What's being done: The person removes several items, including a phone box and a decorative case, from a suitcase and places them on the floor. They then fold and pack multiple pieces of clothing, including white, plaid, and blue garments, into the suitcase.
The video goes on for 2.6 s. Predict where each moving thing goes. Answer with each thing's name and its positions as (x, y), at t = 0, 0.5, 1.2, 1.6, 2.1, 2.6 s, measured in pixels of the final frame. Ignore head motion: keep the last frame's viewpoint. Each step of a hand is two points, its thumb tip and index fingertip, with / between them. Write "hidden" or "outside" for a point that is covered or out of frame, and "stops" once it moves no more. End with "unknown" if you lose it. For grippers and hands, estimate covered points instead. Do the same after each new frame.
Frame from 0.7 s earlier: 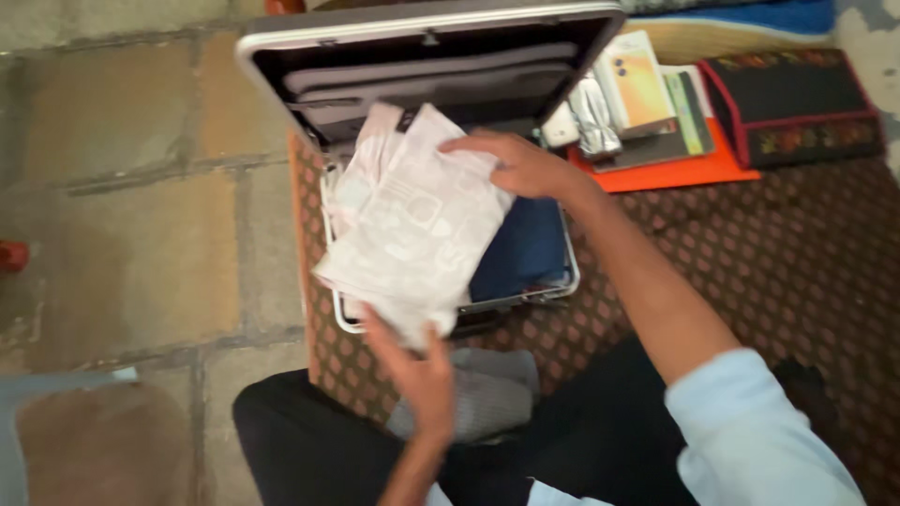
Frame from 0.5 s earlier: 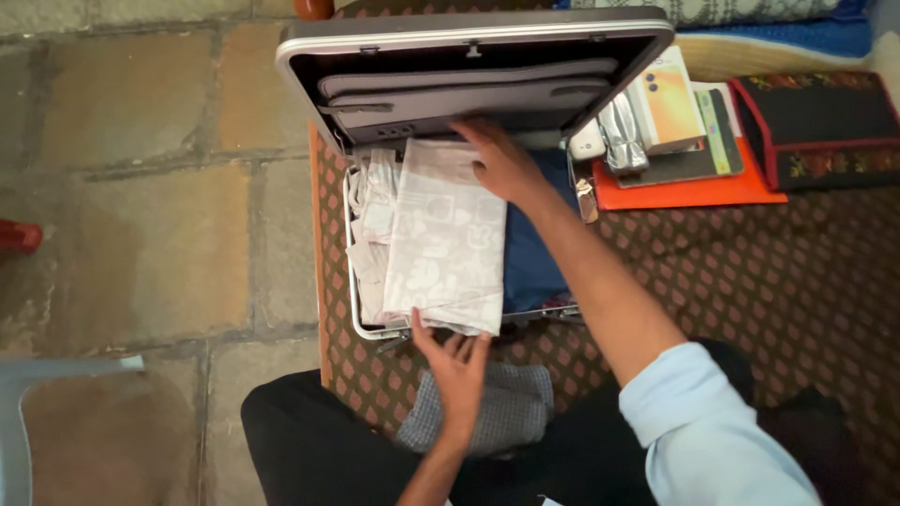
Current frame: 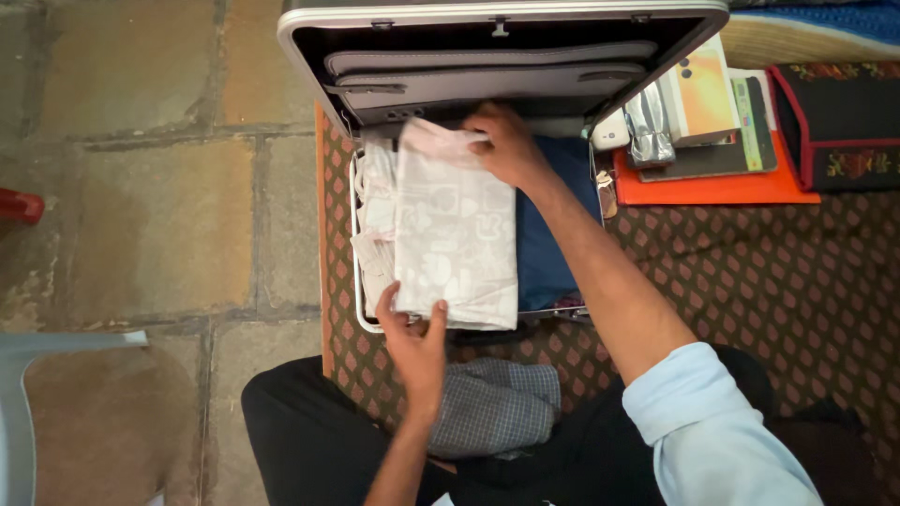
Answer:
folded white patterned cloth: (456, 228) (450, 218) (448, 215) (446, 220) stops
left hand: (442, 304)/(398, 284) (403, 252)/(352, 222) (399, 175)/(380, 181) (408, 169)/(404, 142) (417, 153)/(409, 143) (460, 306)/(460, 229)
right hand: (470, 147)/(467, 129) (457, 192)/(485, 144) (448, 174)/(470, 131) (444, 160)/(455, 133) (443, 164)/(454, 134) (497, 292)/(479, 243)

